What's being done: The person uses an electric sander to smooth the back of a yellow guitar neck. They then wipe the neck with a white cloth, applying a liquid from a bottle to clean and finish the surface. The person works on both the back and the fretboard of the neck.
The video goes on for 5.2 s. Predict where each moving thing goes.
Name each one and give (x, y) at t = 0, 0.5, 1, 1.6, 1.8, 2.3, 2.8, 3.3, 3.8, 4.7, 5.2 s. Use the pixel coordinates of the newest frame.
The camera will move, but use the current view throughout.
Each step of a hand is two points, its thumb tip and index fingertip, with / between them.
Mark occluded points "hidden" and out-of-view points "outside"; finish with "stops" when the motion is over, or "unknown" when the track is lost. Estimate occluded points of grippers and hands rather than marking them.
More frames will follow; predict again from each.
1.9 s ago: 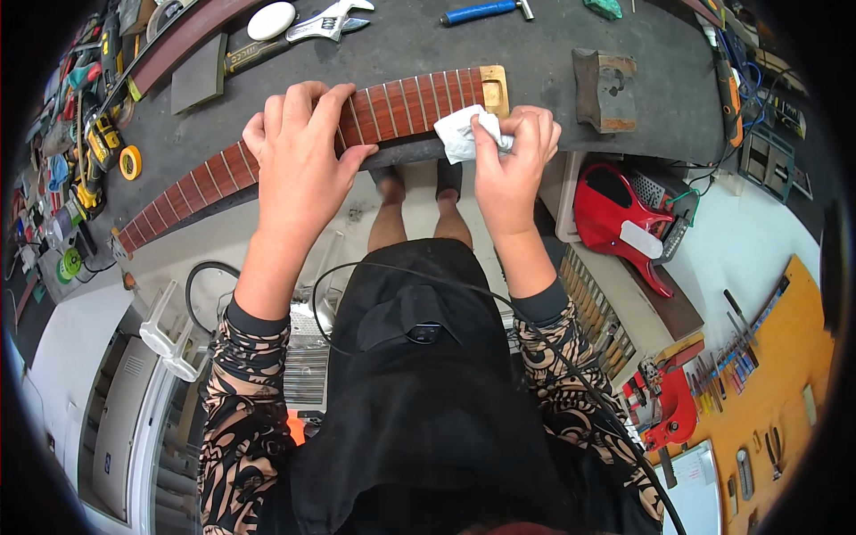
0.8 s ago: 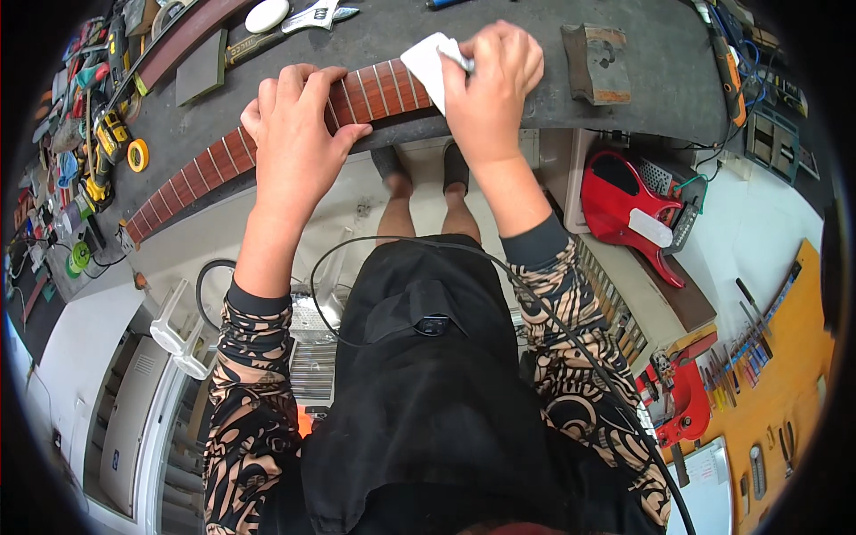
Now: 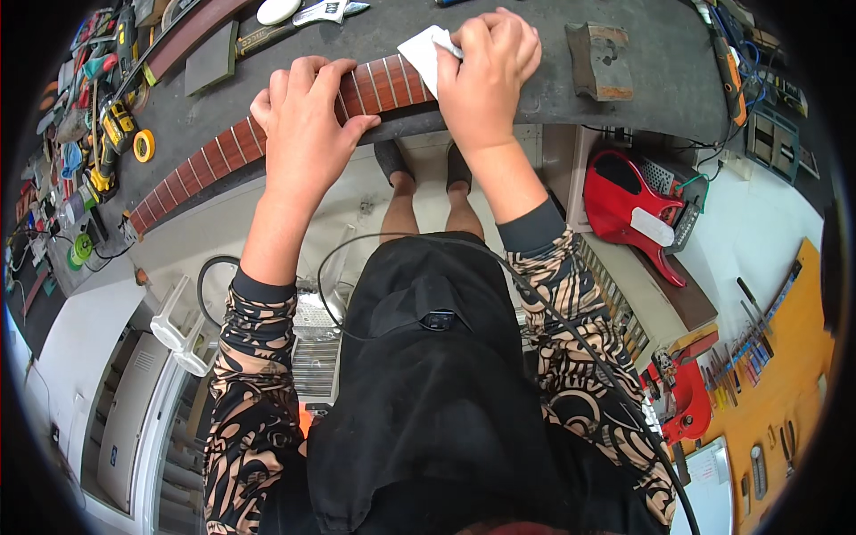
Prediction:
white cloth: (425, 55) (468, 178) (473, 191) (432, 98) (419, 44) (427, 54) (417, 61) (422, 107) (410, 89) (390, 68) (412, 171)
left hand: (368, 120)/(353, 65) (460, 173)/(454, 158) (476, 186)/(467, 167) (430, 99)/(417, 98) (421, 50)/(407, 56) (422, 61)/(411, 66) (411, 66)/(400, 73) (414, 105)/(404, 116) (403, 85)/(393, 88) (385, 79)/(375, 85) (409, 156)/(407, 147)
right hand: (441, 57)/(457, 48) (484, 160)/(493, 140) (481, 177)/(468, 145) (491, 74)/(486, 38) (488, 67)/(484, 34) (489, 62)/(477, 33) unknown

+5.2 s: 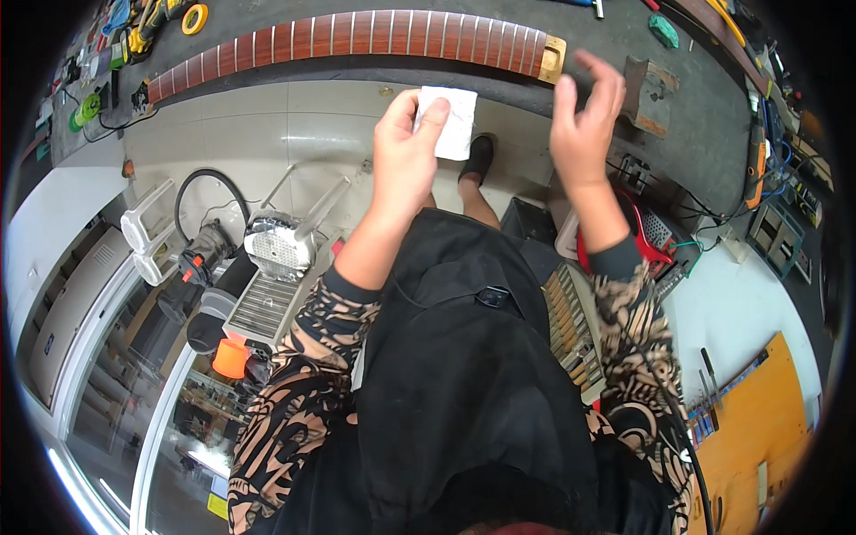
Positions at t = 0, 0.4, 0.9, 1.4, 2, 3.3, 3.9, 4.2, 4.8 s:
white cloth: (448, 122) (459, 139) (445, 116) (443, 33) (440, 28) (405, 35) (388, 56) (392, 24) (372, 58)
left hand: (452, 106)/(451, 99) (445, 133)/(419, 109) (448, 132)/(448, 103) (442, 38)/(434, 34) (435, 36)/(432, 31) (401, 38)/(398, 35) (391, 61)/(386, 58) (391, 23)/(384, 20) (380, 59)/(370, 59)
right hand: (550, 81)/(563, 54) (472, 146)/(495, 116) (460, 132)/(452, 118) (557, 51)/(561, 31) (554, 48)/(551, 29) (556, 50)/(551, 29) stops

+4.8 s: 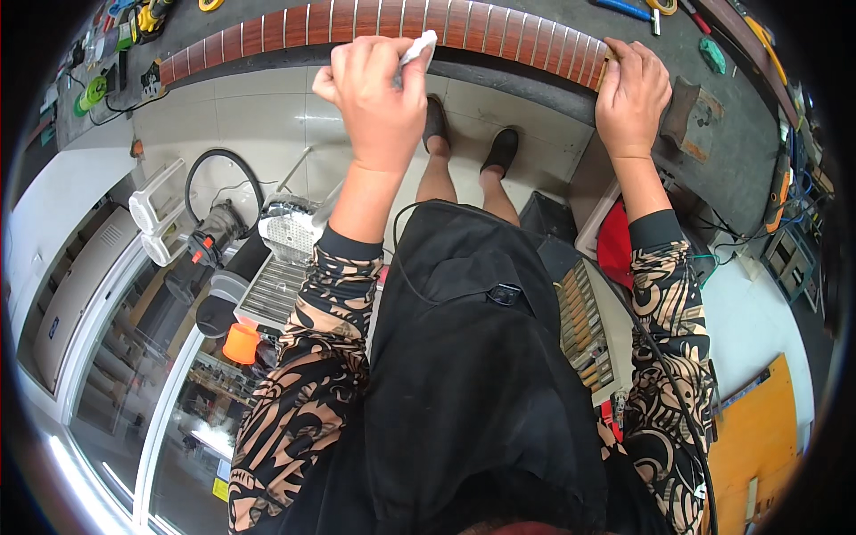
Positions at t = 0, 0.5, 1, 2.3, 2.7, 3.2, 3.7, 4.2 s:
white cloth: (420, 48) (425, 19) (404, 14) outside (358, 36) outside outside (345, 30)
left hand: (428, 49)/(419, 49) (428, 20)/(421, 22) (404, 20)/(401, 18) (381, 3)/(376, 3) (360, 38)/(353, 38) outside/(350, 3) (344, 11)/(339, 11) (342, 42)/(338, 35)
right hand: (614, 62)/(610, 39) (616, 62)/(611, 40) (617, 63)/(615, 40) (619, 65)/(618, 44) (619, 66)/(617, 45) (620, 65)/(617, 43) (627, 71)/(630, 41) (629, 75)/(632, 45)

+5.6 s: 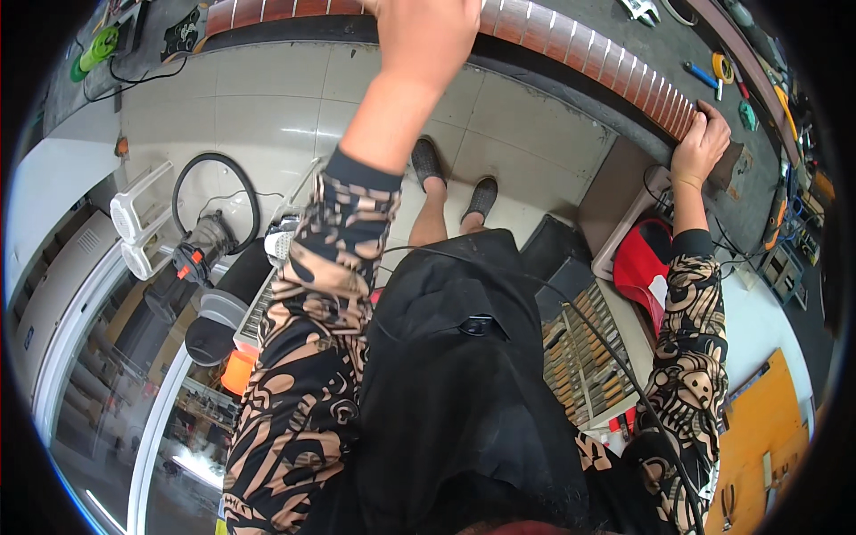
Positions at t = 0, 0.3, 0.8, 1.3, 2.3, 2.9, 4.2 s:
white cloth: hidden (483, 2) (477, 9) (472, 15) outside (414, 7) (372, 11)
left hand: outside outside outside (466, 21)/(460, 19) outside outside (371, 1)/(360, 2)

